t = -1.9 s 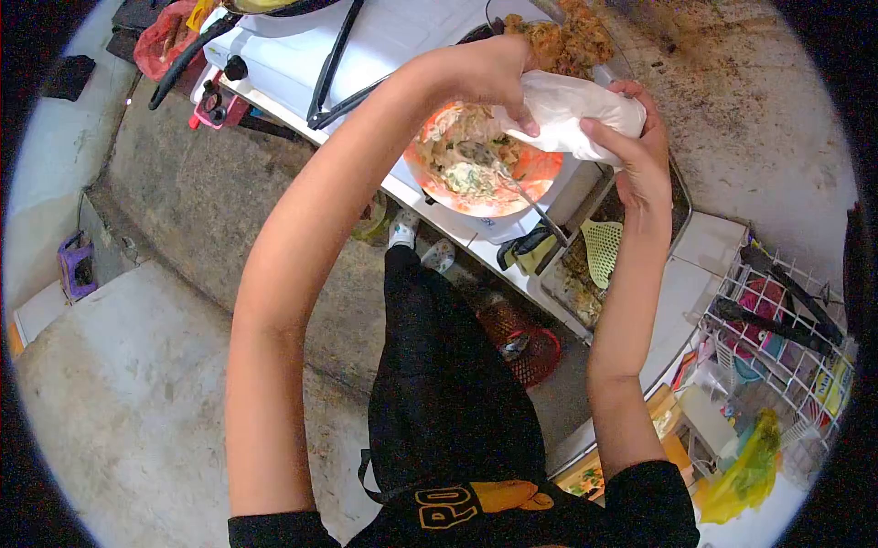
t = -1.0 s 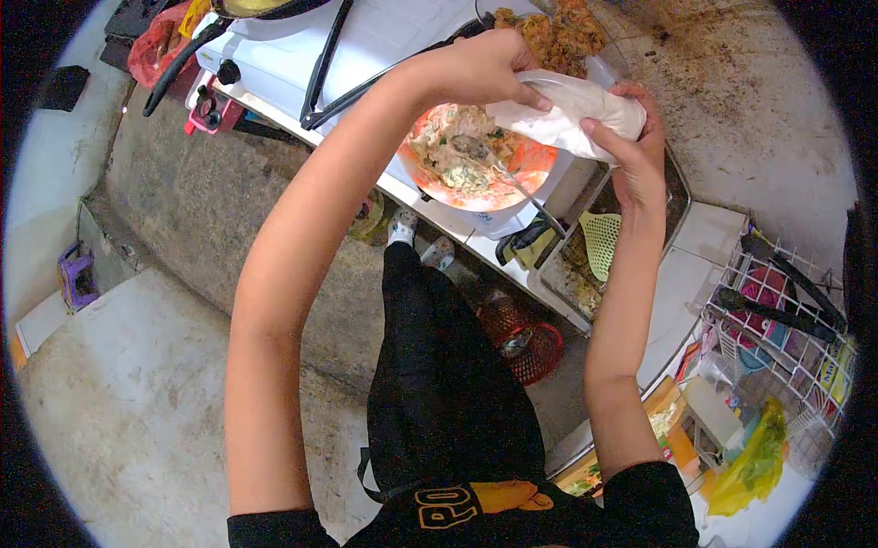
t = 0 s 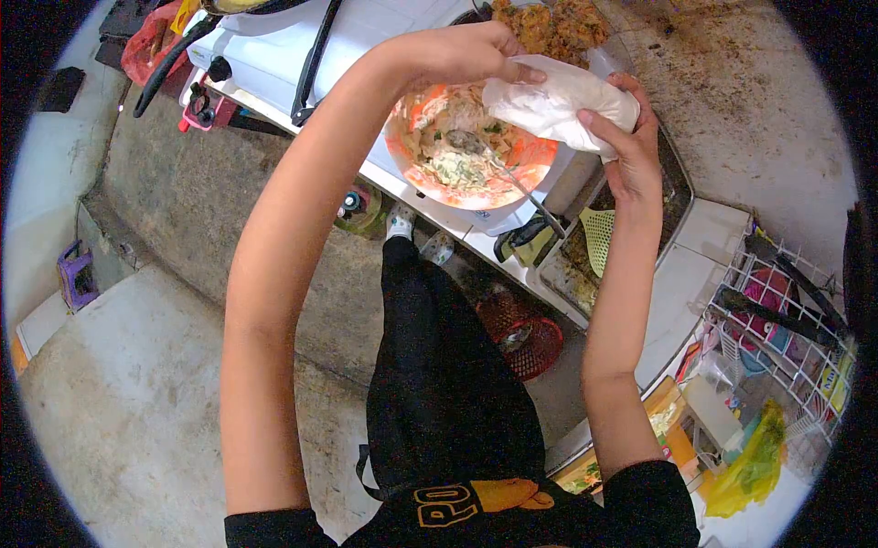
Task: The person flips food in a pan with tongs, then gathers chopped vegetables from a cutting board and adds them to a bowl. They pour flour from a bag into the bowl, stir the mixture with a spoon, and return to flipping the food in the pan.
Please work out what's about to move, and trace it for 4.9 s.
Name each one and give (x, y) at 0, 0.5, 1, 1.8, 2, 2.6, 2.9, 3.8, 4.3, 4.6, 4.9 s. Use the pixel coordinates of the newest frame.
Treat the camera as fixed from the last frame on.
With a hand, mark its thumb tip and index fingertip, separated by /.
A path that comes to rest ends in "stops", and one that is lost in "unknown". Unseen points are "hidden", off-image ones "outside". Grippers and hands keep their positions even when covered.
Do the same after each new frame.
clear plastic bag of white flour: (562, 104) (570, 103) (579, 99) (597, 92) (598, 88) (604, 90) (602, 95) (605, 92) (605, 85) (615, 90) (612, 113)
left hand: (540, 88)/(514, 87) (543, 110)/(526, 90) (554, 94)/(520, 72) (556, 103)/(537, 81) (540, 121)/(515, 71) (561, 125)/(526, 76) (546, 115)/(536, 85) (549, 104)/(537, 75) (589, 90)/(552, 82) (627, 7)/(586, 46) outside/(549, 10)
right hand: (583, 116)/(607, 82) (584, 115)/(608, 80) (597, 110)/(621, 75) (601, 98)/(628, 60) (599, 92)/(625, 56) (605, 90)/(630, 56) (607, 100)/(629, 62) (613, 99)/(635, 60) (624, 90)/(641, 57) (650, 108)/(641, 90) (637, 114)/(634, 101)

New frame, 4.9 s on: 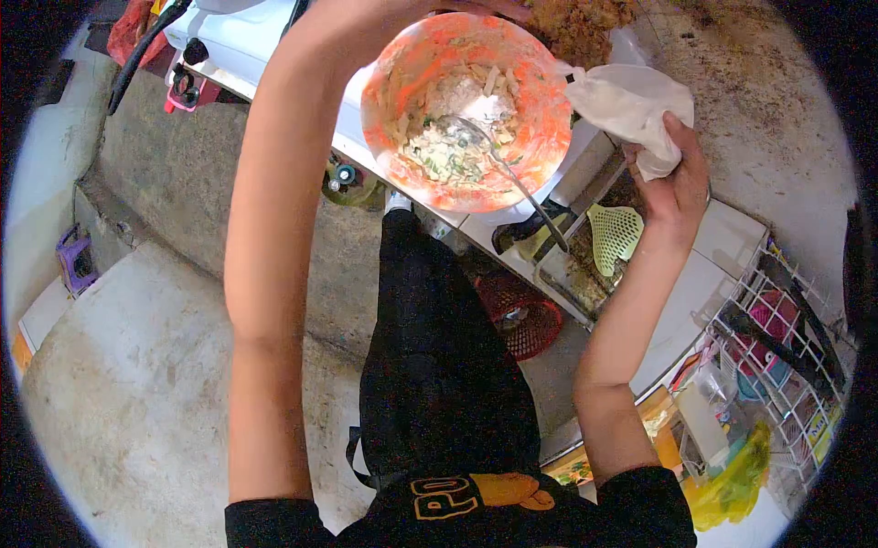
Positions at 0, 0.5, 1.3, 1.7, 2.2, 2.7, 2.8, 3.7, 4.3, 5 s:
clear plastic bag of white flour: (637, 108) (615, 148) (557, 191) (558, 179) (568, 183) (562, 193) (563, 188) (570, 182) (565, 184) (571, 175)
left hand: outside (550, 198)/(559, 174) (528, 173)/(537, 162) (521, 156)/(539, 147) (537, 161)/(545, 147) (536, 163)/(548, 155) (534, 161)/(547, 154) (530, 156)/(551, 153) (536, 154)/(561, 154) (531, 154)/(566, 154)
right hand: (667, 115)/(663, 98) (637, 173)/(669, 138) (573, 132)/(584, 143) (571, 116)/(575, 125) (580, 122)/(587, 130) (568, 140)/(574, 145) (574, 127)/(579, 135) (567, 127)/(573, 135) (550, 129)/(558, 136) (588, 121)/(593, 127)

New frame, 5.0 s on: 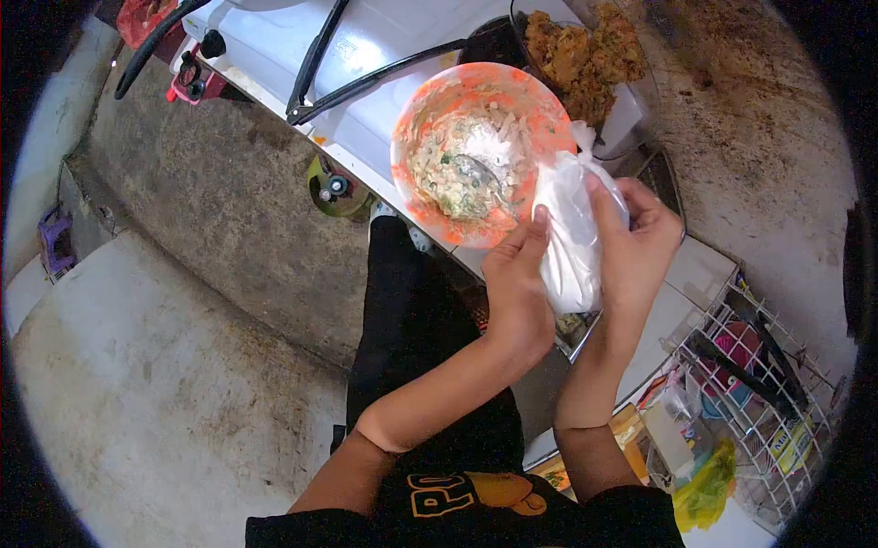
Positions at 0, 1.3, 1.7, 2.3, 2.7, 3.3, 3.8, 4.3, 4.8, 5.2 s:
clear plastic bag of white flour: (573, 230) (578, 240) (587, 243) (595, 240) (592, 241) (598, 237) (597, 233) (595, 234) (593, 221) (586, 218)
left hand: (545, 211)/(572, 212) (571, 240)/(581, 234) (556, 232)/(579, 223) (592, 241)/(602, 224) (571, 235)/(591, 225) (594, 238)/(609, 224) (570, 219)/(598, 213) (576, 202)/(600, 202) (573, 198)/(588, 196) (563, 202)/(581, 199)
right hand: (594, 185)/(596, 188) (590, 183)/(596, 185) (600, 180)/(610, 177) (607, 176)/(623, 176) (599, 174)/(618, 175) (607, 173)/(622, 172) (609, 166)/(631, 163) (588, 175)/(605, 169) (601, 157)/(616, 160) (593, 151)/(604, 152)

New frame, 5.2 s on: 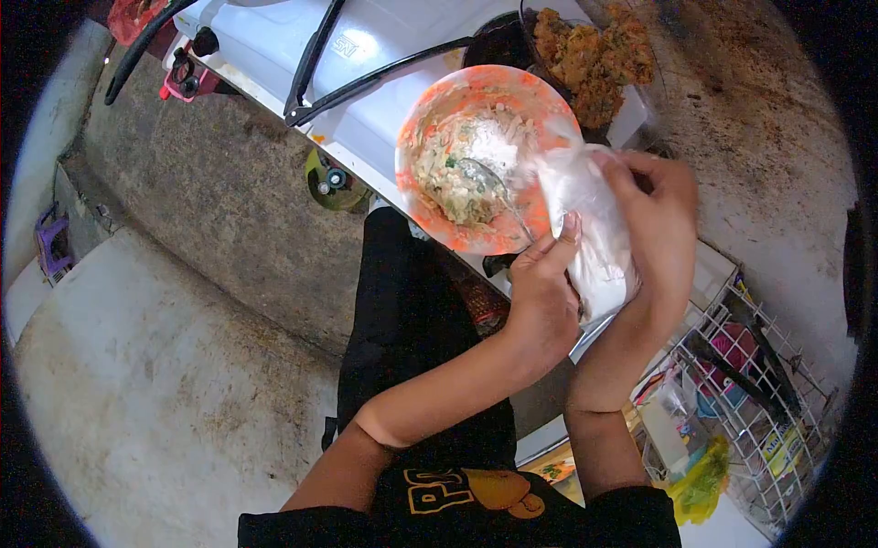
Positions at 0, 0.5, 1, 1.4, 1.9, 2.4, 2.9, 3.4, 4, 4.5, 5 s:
clear plastic bag of white flour: (593, 230) (595, 234) (598, 244) (602, 247) (600, 255) (607, 258) (601, 244) (594, 235) (585, 231) (588, 231) (579, 240)
left hand: (571, 215)/(588, 210) (579, 221)/(595, 213) (580, 230)/(599, 224) (584, 233)/(603, 228) (582, 234)/(604, 236) (584, 237)/(599, 233) (583, 234)/(595, 228) (580, 232)/(590, 214) (568, 222)/(580, 208) (570, 223)/(584, 213) (570, 237)/(578, 224)
right hand: (604, 164)/(614, 163) (619, 168)/(633, 169) (613, 184)/(622, 179) (616, 191)/(627, 186) (609, 194)/(618, 188) (622, 199)/(614, 196) (611, 254)/(627, 235) (608, 222)/(623, 216) (593, 227)/(604, 221) (597, 228)/(612, 228) (598, 235)/(609, 233)

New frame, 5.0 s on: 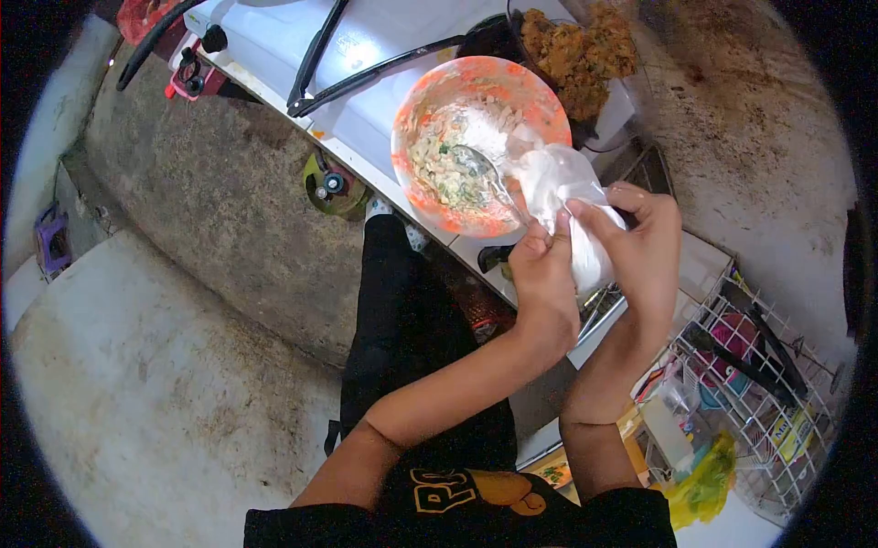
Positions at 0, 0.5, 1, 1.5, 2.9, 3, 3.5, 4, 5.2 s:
clear plastic bag of white flour: (569, 214) (597, 216) (651, 315) (620, 327) (611, 321) (612, 321) (608, 319) (612, 319) (595, 512)
small white plastic scrap: hidden hidden hidden hidden hidden hidden hidden (530, 128) (596, 488)
left hand: (560, 211)/(568, 201) (596, 237)/(594, 221) (628, 331)/(646, 311) (515, 163)/(532, 154) (528, 165)/(525, 157) (527, 164)/(527, 156) (522, 170)/(527, 154) (521, 135)/(527, 115) (595, 502)/(606, 470)
right hand: (586, 205)/(598, 205) (611, 241)/(613, 232) (674, 323)/(675, 307) (649, 342)/(653, 334) (630, 344)/(635, 335) (631, 343)/(637, 335) (629, 340)/(633, 331) (629, 343)/(638, 331) (607, 532)/(609, 526)

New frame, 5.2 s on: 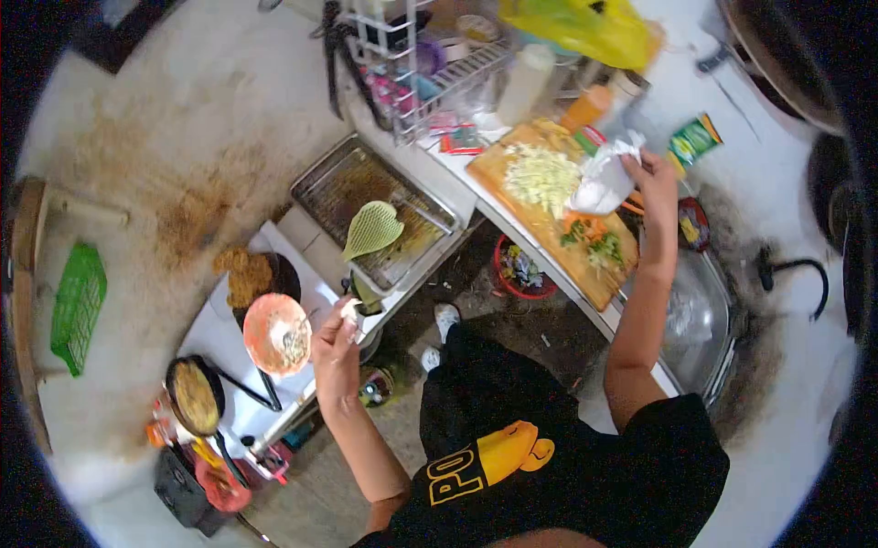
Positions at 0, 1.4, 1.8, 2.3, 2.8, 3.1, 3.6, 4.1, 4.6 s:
clear plastic bag of white flour: (606, 178) (622, 169) stops
small white plastic scrap: (353, 314) (687, 281) (694, 328) hidden hidden hidden hidden hidden hidden
left hand: (350, 320)/(350, 301) (688, 288)/(684, 282) (695, 319)/(700, 311) (704, 316)/(704, 311) (719, 302)/(718, 297) (742, 289)/(739, 283) (751, 313)/(762, 290) (624, 282)/(630, 261) (316, 425)/(319, 408)
right hand: (622, 159)/(622, 153) (700, 250)/(697, 242) (733, 381)/(730, 375) (724, 347)/(721, 341) (739, 311)/(742, 298) (750, 300)/(742, 285) (748, 304)/(744, 283) (631, 297)/(623, 262) (327, 347)/(318, 329)

